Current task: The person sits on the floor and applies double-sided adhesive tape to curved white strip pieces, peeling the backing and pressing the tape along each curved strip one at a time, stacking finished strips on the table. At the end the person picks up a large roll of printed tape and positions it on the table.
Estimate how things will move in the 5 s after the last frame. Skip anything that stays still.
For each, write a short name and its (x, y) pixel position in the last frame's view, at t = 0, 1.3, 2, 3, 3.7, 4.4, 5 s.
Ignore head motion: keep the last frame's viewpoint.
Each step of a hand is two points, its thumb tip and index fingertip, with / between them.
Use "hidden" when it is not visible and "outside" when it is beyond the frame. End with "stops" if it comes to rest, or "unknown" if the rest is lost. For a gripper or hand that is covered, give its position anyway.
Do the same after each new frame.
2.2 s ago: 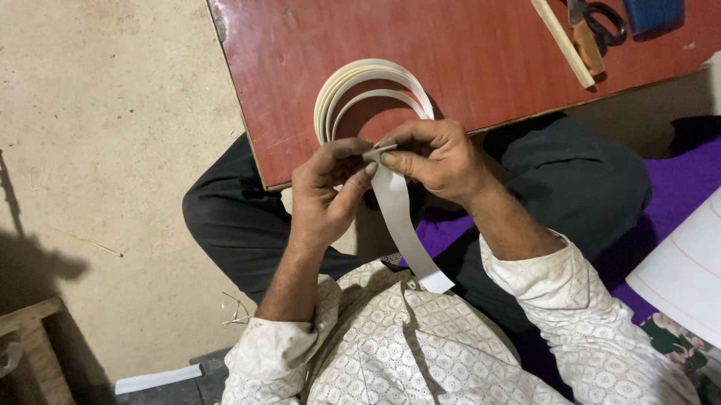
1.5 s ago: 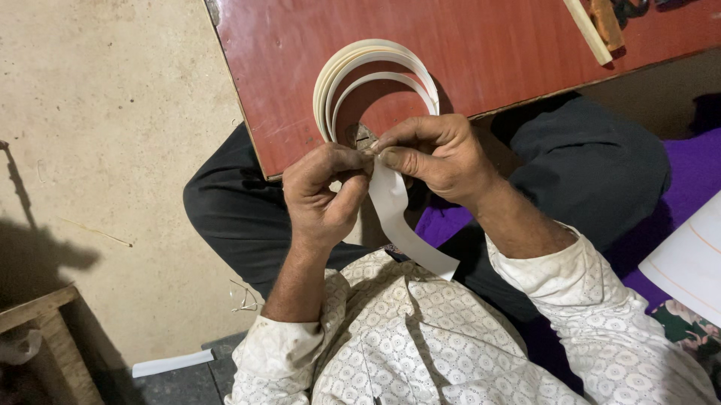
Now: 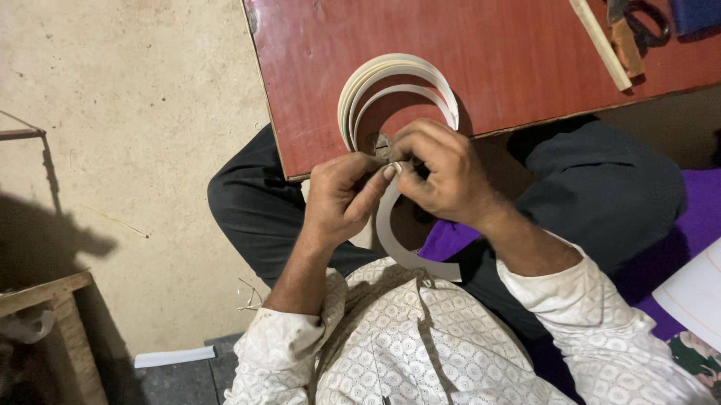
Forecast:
curved white paper strip: (389, 239) (418, 224) (396, 177) (482, 12) (490, 13) stops
curved white paper strip: (395, 89) (395, 89) (395, 89) (395, 89) (410, 106) (433, 179) (448, 182)
left hand: (390, 171)/(385, 172) (397, 183)/(391, 182) (282, 144)/(300, 150) (332, 161)/(332, 152) (372, 166)/(332, 132) (375, 143)/(378, 134) (419, 134)/(419, 134)
right hand: (397, 169)/(402, 156) (410, 178)/(402, 169) (405, 202)/(393, 157) (521, 51)/(544, 27) (438, 111)/(446, 106) (430, 182)/(428, 166) (434, 129)/(428, 114)

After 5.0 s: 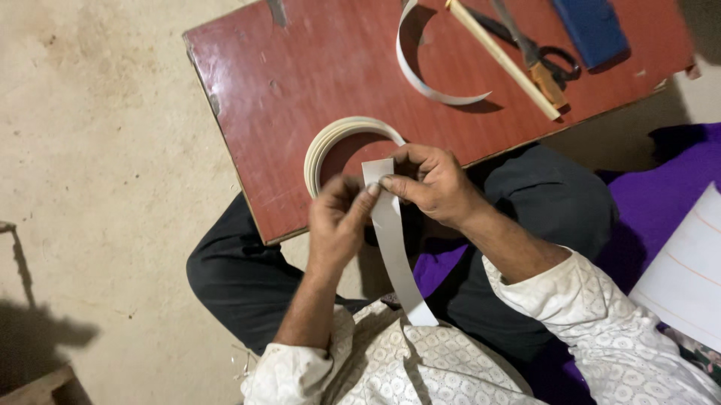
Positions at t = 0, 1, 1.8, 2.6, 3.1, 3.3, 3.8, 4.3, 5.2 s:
curved white paper strip: (392, 247) (393, 261) (394, 263) (385, 277) (401, 252) (411, 261) (385, 241) (368, 229) (376, 102)
left hand: (374, 189)/(376, 187) (366, 217)/(372, 209) (375, 214)/(373, 207) (369, 213)/(364, 218) (363, 219)/(369, 223) (373, 222)/(375, 222) (377, 225)/(365, 234) (357, 237)/(353, 241) (290, 153)/(280, 139)
right hand: (387, 182)/(379, 169) (393, 203)/(383, 195) (390, 205)/(387, 199) (377, 214)/(379, 206) (392, 202)/(383, 194) (388, 230)/(378, 217) (386, 221)/(380, 211) (398, 187)/(401, 177) (428, 118)/(433, 111)

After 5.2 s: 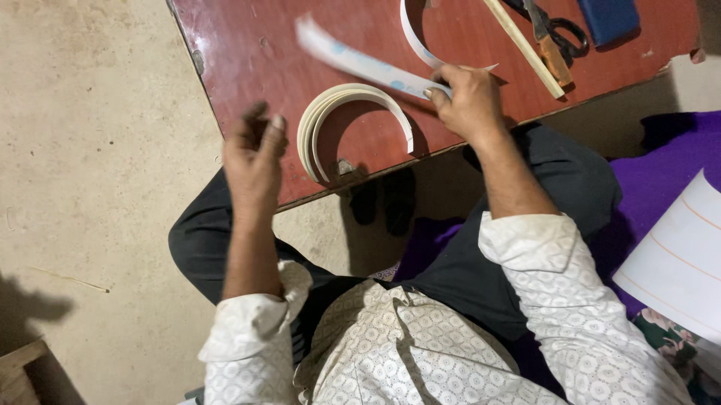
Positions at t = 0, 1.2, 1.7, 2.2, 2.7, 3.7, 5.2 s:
curved white paper strip: (372, 69) (416, 64) (416, 64) (416, 64) (416, 64) hidden hidden
curved white paper strip: hidden (331, 88) (275, 79) (399, 172) (385, 237) (397, 284) (382, 296)
left hand: (277, 121)/(266, 105) (295, 141)/(289, 148) (285, 144)/(286, 150) (392, 227)/(390, 235) (330, 152)/(321, 129) (359, 201)/(351, 181) (351, 186)/(347, 192)
right hand: (427, 90)/(432, 83) (392, 128)/(402, 116) (384, 119)/(391, 111) (386, 122)/(383, 133) (358, 191)/(355, 192) (375, 188)/(369, 177) (361, 186)/(364, 180)

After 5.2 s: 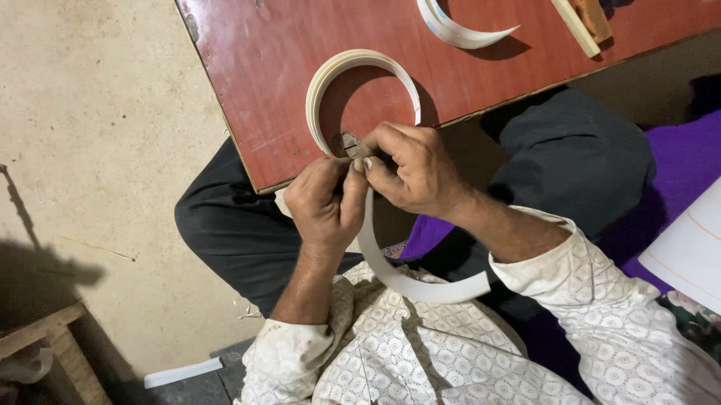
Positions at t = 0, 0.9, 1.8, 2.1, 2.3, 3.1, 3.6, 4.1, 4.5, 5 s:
curved white paper strip: (390, 276) (389, 207) (339, 230) (275, 177) (261, 137) (438, 14) stops
curved white paper strip with orange line: hidden hidden hidden hidden hidden hidden hidden (355, 64) (351, 79) (370, 217)
left hand: (357, 160)/(353, 167) (365, 189)/(364, 185) (281, 188)/(293, 190) (148, 167)/(196, 192) (114, 130)/(158, 138) (323, 140)/(311, 147) (317, 122)/(307, 133) (302, 115)/(299, 121) (331, 127)/(289, 90) (377, 141)/(376, 120)
right hand: (367, 160)/(371, 153) (381, 179)/(376, 170) (377, 144)/(378, 136) (377, 207)/(362, 179) (417, 152)/(404, 138) (405, 82)/(421, 60) (412, 77)/(423, 72) (413, 66)/(424, 68) (396, 88)/(421, 91) (396, 131)/(395, 100)

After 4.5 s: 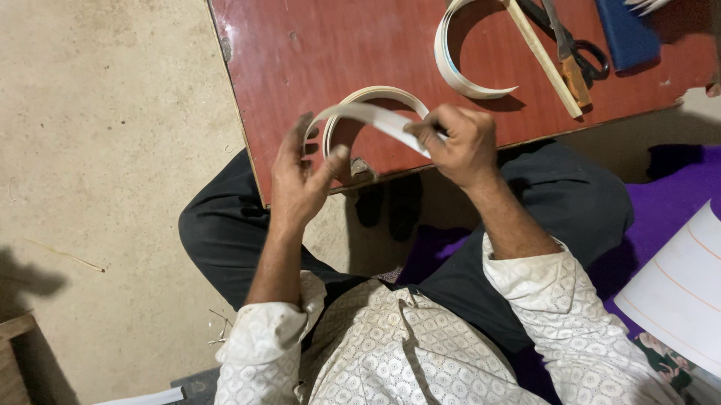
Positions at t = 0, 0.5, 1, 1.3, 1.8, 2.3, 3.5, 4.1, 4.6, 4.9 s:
curved white paper strip with orange line: (367, 114) (374, 240) (413, 251) (436, 272) (408, 280) (416, 282) (390, 228) (398, 264) (415, 256) (373, 202)
left hand: (345, 154)/(308, 117) (387, 171)/(386, 152) (380, 179)/(377, 178) (375, 186)/(374, 174) (371, 195)/(373, 184) (380, 201)/(375, 185) (349, 180)/(348, 184) (377, 210)/(371, 209) (375, 186)/(366, 200) (298, 180)/(303, 192)
right hand: (407, 126)/(428, 132) (407, 163)/(407, 136) (402, 164)/(398, 152) (400, 170)/(397, 164) (398, 188)/(392, 175) (397, 189)/(395, 180) (414, 143)/(414, 137) (394, 201)/(391, 192) (387, 187)/(391, 180) (401, 155)/(403, 138)

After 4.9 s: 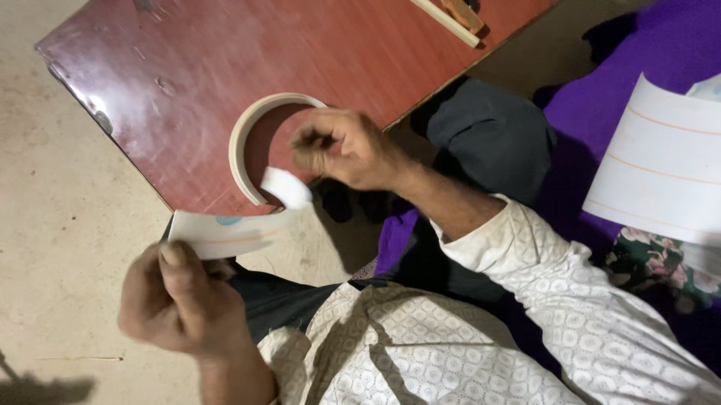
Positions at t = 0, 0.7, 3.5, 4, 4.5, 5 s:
curved white paper strip with orange line: (276, 227) (265, 227) (277, 254) (284, 253) (296, 228) (202, 225)
left hand: (174, 245)/(197, 249) (141, 263)/(176, 270) (149, 266)/(192, 269) (154, 266)/(197, 269) (180, 233)/(203, 238) (66, 276)/(100, 279)
right hand: (291, 165)/(288, 146) (286, 214)/(266, 185) unknown

